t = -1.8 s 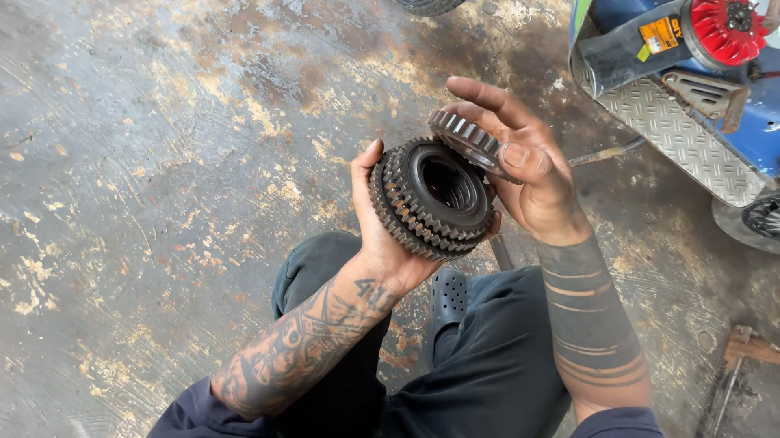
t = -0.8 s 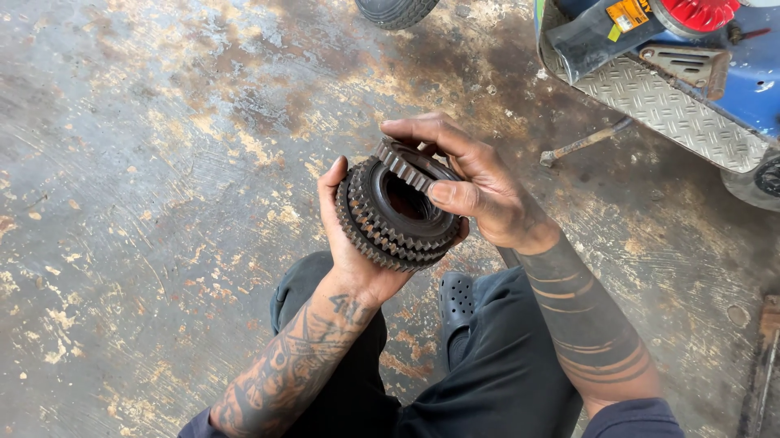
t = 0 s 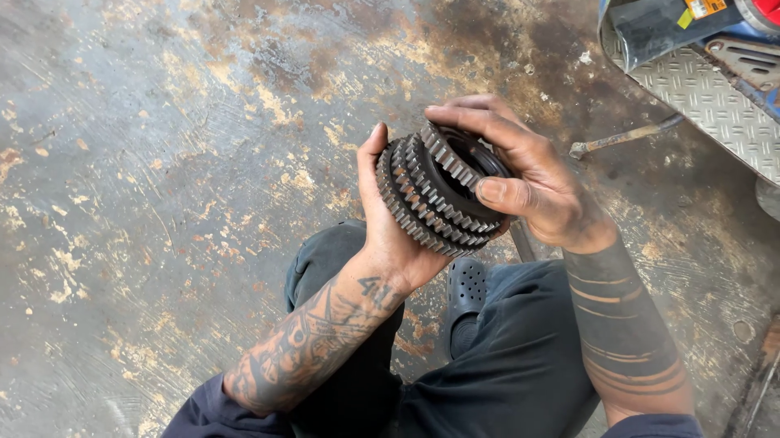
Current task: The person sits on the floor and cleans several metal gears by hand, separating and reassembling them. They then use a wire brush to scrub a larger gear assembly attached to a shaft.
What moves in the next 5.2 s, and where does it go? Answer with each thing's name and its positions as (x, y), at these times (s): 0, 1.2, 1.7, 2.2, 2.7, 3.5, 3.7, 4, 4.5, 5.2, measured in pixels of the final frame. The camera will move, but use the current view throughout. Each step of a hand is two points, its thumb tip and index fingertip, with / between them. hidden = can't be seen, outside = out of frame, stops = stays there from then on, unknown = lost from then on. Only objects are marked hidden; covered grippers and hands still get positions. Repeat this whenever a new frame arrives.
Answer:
small steel ring gear: (466, 159) (549, 135) (472, 172) (447, 179) (449, 144) (459, 155) (450, 164) (447, 178) (447, 186) (482, 149)
second small steel ring gear: (448, 184) (446, 186) (445, 192) (436, 187) (439, 154) (446, 165) (439, 171) (435, 187) (434, 192) (469, 159)
medium grey steel gear: (438, 195) (433, 197) (433, 202) (426, 195) (431, 187) (435, 193) (433, 195) (429, 197) (423, 198) (453, 170)
left hand: (370, 130)/(466, 131) (370, 132)/(454, 137) (374, 136)/(454, 147) (375, 134)/(451, 142) (369, 131)/(454, 137) (372, 134)/(451, 140) (372, 136)/(446, 144) (376, 140)/(441, 149) (379, 139)/(459, 133) (379, 140)/(468, 141)
right hand: (489, 196)/(429, 118) (597, 176)/(546, 61) (463, 208)/(443, 120) (434, 242)/(414, 130) (456, 186)/(416, 103) (462, 208)/(427, 110) (456, 215)/(420, 114) (439, 229)/(410, 130) (431, 258)/(410, 129) (481, 213)/(450, 91)

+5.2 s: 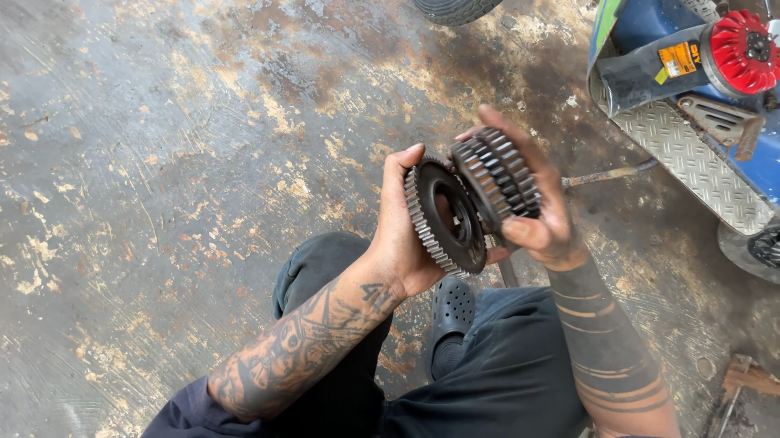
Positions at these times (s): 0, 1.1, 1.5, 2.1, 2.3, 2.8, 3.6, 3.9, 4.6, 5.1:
large dark fine-toothed gear: (445, 217) (450, 234) (441, 232) (443, 231) (449, 232) (449, 231) (460, 228) (455, 226) (439, 221) (433, 230)
small steel ring gear: (512, 170) (510, 190) (513, 177) (535, 157) (535, 157) (530, 164) (497, 186) (493, 189) (533, 166) (496, 202)
second small steel ring gear: (497, 178) (492, 194) (494, 183) (514, 176) (513, 177) (509, 179) (483, 192) (480, 193) (513, 177) (481, 203)
medium grey steel gear: (480, 186) (476, 200) (463, 208) (468, 208) (471, 209) (470, 208) (471, 204) (469, 204) (488, 184) (453, 208)
left hand: (409, 147)/(489, 161) (442, 158)/(498, 167) (425, 156)/(483, 174) (427, 157)/(490, 152) (435, 156)/(493, 160) (430, 150)/(494, 166) (445, 146)/(495, 175) (445, 150)/(492, 158) (426, 150)/(479, 166) (424, 159)/(474, 171)
right hand: (502, 231)/(488, 110) (485, 252)/(495, 123) (491, 226)/(504, 115) (527, 195)/(515, 94) (529, 191)/(516, 93) (515, 201)/(516, 100) (482, 232)/(475, 128) (477, 228)/(478, 127) (522, 203)/(512, 102) (473, 243)/(478, 134)

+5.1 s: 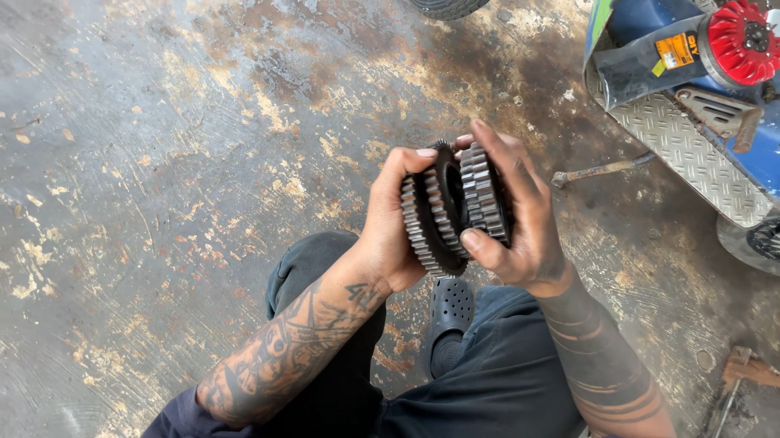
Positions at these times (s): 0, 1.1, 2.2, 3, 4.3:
large dark fine-toothed gear: (429, 225) (424, 228) (430, 208) (424, 209) (485, 193)
second small steel ring gear: (477, 196) (468, 209) hidden hidden hidden
medium grey steel gear: (448, 202) (450, 210) (595, 161) (594, 163) (588, 158)
left hand: (417, 152)/(470, 163) (424, 151)/(471, 179) (406, 117)/(500, 139) (393, 110)/(511, 159) (446, 171)/(454, 153)
right hand: (468, 238)/(472, 125) (441, 276)/(464, 124) (693, 161)/(608, 57) (695, 162)/(604, 68) (678, 153)/(608, 78)

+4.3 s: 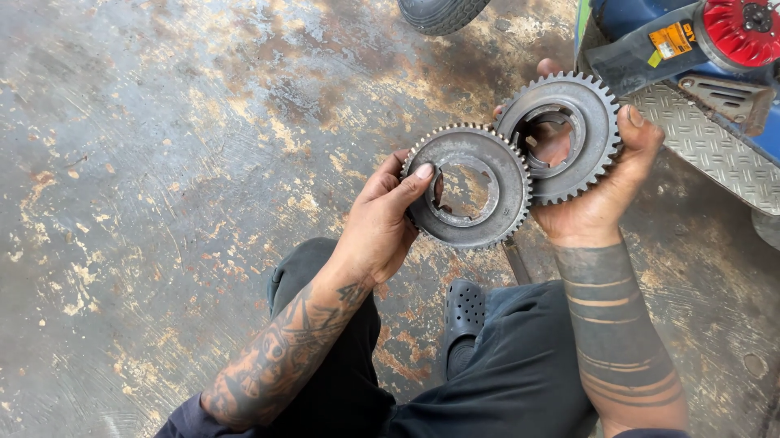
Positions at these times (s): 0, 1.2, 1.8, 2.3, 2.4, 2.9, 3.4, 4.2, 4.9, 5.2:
large dark fine-toothed gear: (466, 186) (355, 145) (395, 190) (420, 244) (419, 255) (439, 283) (437, 277) (445, 281) (447, 290) (446, 292)
small steel ring gear: hidden hidden (609, 257) (579, 235) (567, 236) (511, 232) hidden hidden hidden (439, 262)
second small steel ring gear: hidden hidden (581, 270) (574, 263) (564, 265) (510, 247) hidden hidden hidden hidden
medium grey steel gear: (556, 137) (538, 166) (581, 274) (554, 244) (545, 245) (499, 237) (440, 255) (438, 256) (439, 264) (439, 264)
left hand: (423, 170)/(432, 153) (364, 120)/(412, 141) (392, 149)/(445, 155) (411, 206)/(446, 212) (411, 218)/(431, 227) (426, 254)/(422, 260) (426, 248)/(424, 260) (427, 254)/(425, 254) (429, 300)/(431, 246) (436, 301)/(430, 246)
right hand: (634, 118)/(564, 60) (618, 132)/(506, 101) (608, 308)/(550, 198) (576, 287)/(570, 204) (564, 289)/(559, 212) (496, 260)/(506, 223) (431, 280)/(446, 238) (434, 286)/(438, 244) (449, 301)/(436, 250) (438, 293)/(439, 250)

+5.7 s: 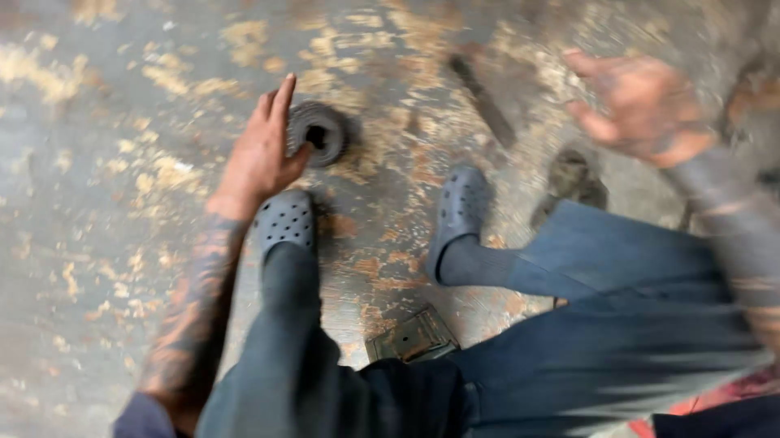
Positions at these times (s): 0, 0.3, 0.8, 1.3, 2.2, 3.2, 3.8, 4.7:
rusty gear assembly on a shaft: hidden hidden hidden (529, 252) (750, 170) outside (301, 386) (159, 234)
wire brush: (480, 100) (480, 100) (480, 100) (480, 100) (480, 100) (480, 100) (480, 100) (396, 2)
left hand: (302, 148)/(289, 75) (495, 164)/(548, 132) (660, 221)/(703, 223) (547, 220)/(565, 221) (742, 138)/(722, 98) outside/(484, 143) outside/(320, 199) outside/(126, 39)
right hand: (583, 103)/(574, 58) outside (645, 288)/(658, 280) (529, 261)/(540, 258) (769, 184)/(777, 176) unknown

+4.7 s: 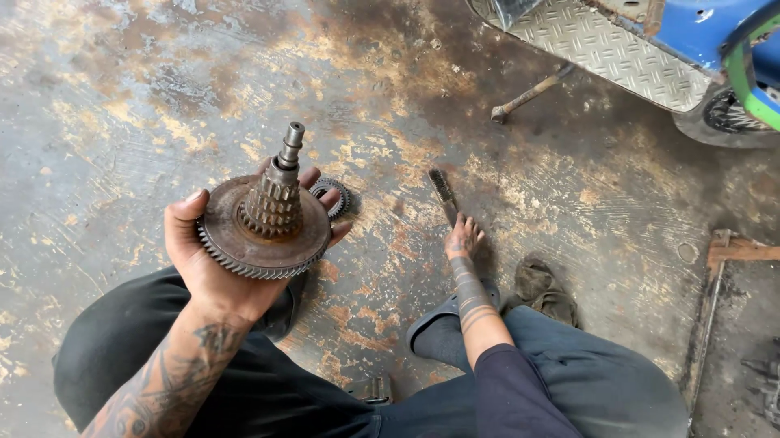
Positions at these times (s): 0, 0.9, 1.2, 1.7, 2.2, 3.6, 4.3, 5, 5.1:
rusty gear assembly on a shaft: (268, 217) (326, 182) (368, 179) (386, 187) (374, 188) (355, 186) (360, 187) (354, 189) (352, 191)
wire brush: (446, 202) (507, 66) (538, 157) (468, 204) (585, 123) (459, 218) (500, 176) (484, 194) (493, 183)
left hand: (194, 190)/(293, 152) (208, 171)/(319, 130) (246, 153)/(380, 106) (296, 160)/(381, 113) (284, 160)/(374, 105) (254, 155)/(353, 80) (263, 153)/(362, 89) (251, 166)/(357, 89) (250, 164)/(353, 96)
right hand: (454, 235)/(460, 212) (561, 74)/(542, 71) (562, 187)/(565, 165) (475, 217)/(520, 188) (583, 159)/(634, 138) (476, 246)/(517, 201) (520, 216)/(549, 176) (515, 226)/(532, 184) (516, 221)/(541, 171)

